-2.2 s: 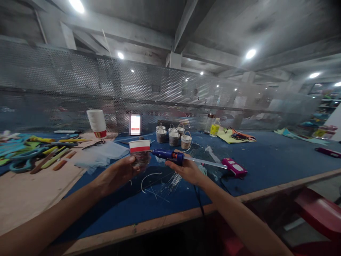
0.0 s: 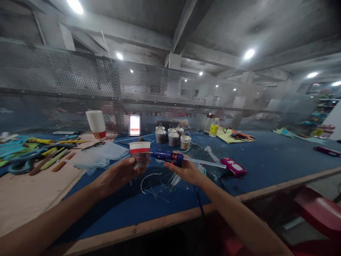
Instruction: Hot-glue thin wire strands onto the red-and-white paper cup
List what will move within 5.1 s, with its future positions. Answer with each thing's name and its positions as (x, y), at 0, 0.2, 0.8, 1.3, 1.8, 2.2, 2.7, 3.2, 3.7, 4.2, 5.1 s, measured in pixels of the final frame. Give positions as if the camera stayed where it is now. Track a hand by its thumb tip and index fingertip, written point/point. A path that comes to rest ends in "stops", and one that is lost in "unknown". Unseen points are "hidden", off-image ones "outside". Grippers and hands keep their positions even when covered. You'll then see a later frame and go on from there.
red-and-white paper cup: (140, 154) (140, 154) (138, 153) (136, 151) (148, 150) (148, 152) (150, 152) (150, 154) (151, 155) (150, 155) (146, 151)
blue hot glue gun: (169, 157) (170, 157) (170, 156) (176, 160) (177, 166) (174, 161) stops
left hand: (138, 159)/(146, 155) (137, 158)/(145, 155) (134, 157)/(143, 152) (133, 155)/(143, 151) (147, 158)/(153, 152) (147, 161)/(154, 151) (149, 161)/(155, 152) (149, 162)/(157, 153) (149, 164)/(157, 154) (147, 162)/(154, 155) (146, 159)/(149, 152)
right hand: (165, 167)/(171, 163) (165, 166)/(171, 163) (166, 163)/(171, 164) (181, 164)/(179, 156) (183, 168)/(181, 160) (162, 151)/(161, 151) (161, 156)/(163, 156) (162, 155)/(163, 156) (162, 156)/(163, 157) (164, 151)/(166, 153) (164, 148)/(166, 147)

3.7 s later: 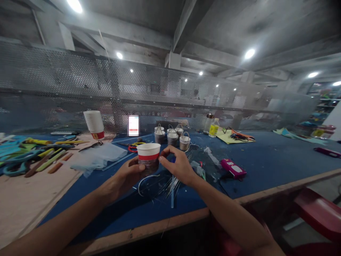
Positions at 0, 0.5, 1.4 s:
left hand: (146, 166)/(155, 156) (144, 164)/(152, 157) (144, 160)/(147, 153)
right hand: (160, 158)/(161, 158) (163, 153)/(165, 155) (162, 149)/(164, 148)

